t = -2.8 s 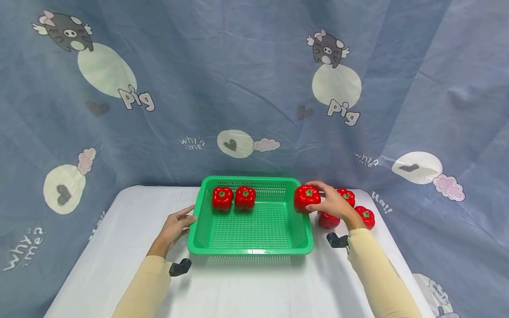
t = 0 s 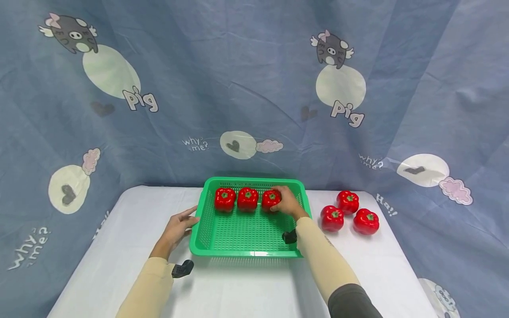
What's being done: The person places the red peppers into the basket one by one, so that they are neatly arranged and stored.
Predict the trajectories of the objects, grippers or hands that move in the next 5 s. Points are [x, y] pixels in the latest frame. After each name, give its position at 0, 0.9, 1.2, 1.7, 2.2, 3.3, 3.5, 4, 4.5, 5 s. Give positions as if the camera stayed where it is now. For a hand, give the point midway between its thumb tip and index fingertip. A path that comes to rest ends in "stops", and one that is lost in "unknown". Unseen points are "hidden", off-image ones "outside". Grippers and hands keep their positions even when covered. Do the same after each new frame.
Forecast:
right hand: [263, 198] [276, 194] [287, 193] [309, 194] [319, 205] [318, 212] [318, 214] [318, 213] [318, 209] [320, 204]

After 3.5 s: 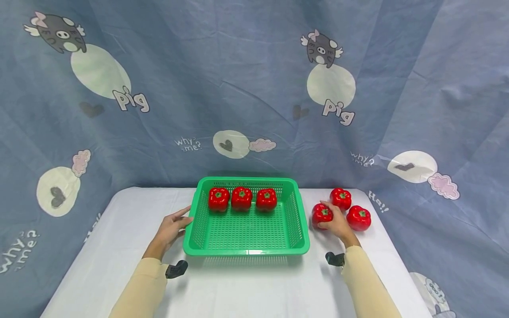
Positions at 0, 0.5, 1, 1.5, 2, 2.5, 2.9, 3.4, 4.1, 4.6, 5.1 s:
red bell pepper: [322, 215] [321, 215] [320, 211] [322, 206] [320, 201] [310, 197] [301, 196] [291, 195] [269, 198] [256, 201] [243, 201]
right hand: [312, 212] [311, 211] [312, 207] [313, 202] [310, 197] [301, 193] [293, 193] [283, 192] [261, 194] [248, 198] [237, 199]

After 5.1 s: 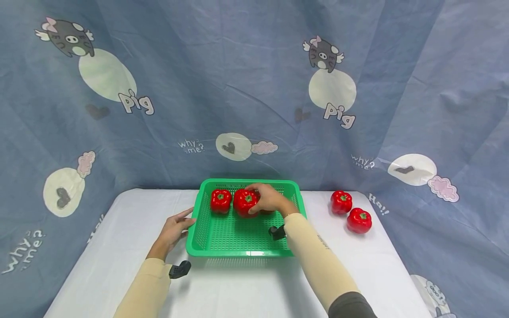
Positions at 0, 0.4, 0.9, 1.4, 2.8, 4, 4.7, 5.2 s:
red bell pepper: [246, 202] [238, 207] [232, 212] [228, 216] [219, 223] stops
right hand: [239, 200] [230, 204] [225, 208] [221, 212] [213, 220] [213, 218] [237, 207] [265, 200]

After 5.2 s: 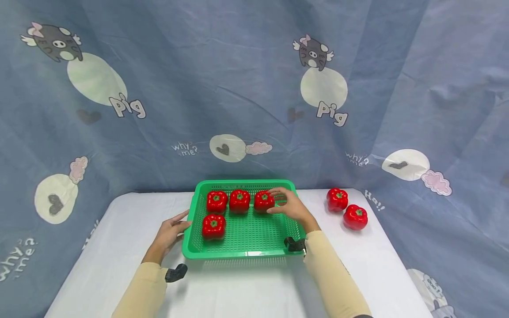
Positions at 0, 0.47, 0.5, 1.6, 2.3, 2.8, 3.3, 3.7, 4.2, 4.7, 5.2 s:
red bell pepper: [355, 216] [355, 216] [355, 216] [355, 216] [355, 216] [354, 218] [350, 221] [348, 222] [342, 218] [337, 211] [328, 207]
right hand: [261, 200] [282, 197] [283, 197] [328, 194] [341, 208] [343, 213] [341, 216] [338, 217] [332, 213] [329, 207] [319, 202]

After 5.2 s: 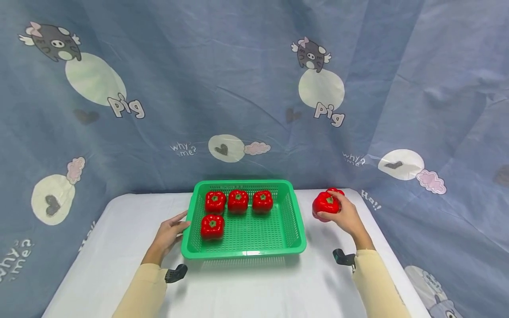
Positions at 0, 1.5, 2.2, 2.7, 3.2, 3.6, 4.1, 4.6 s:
red bell pepper: [326, 206] [276, 203] [264, 205] [255, 210] [246, 216] [241, 221] [240, 222] [237, 223]
right hand: [317, 202] [266, 200] [257, 205] [247, 208] [239, 213] [235, 219] [232, 222] [231, 223]

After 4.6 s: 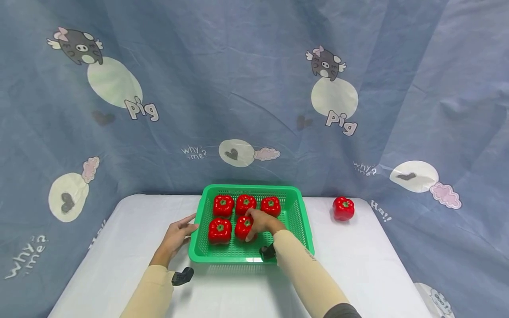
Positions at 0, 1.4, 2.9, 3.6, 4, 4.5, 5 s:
red bell pepper: [344, 208] [344, 208] [344, 208] [343, 207] [341, 209] [337, 213] [332, 214]
right hand: [238, 228] [251, 218] [332, 198] [333, 205] [330, 206] [326, 209] [321, 209]

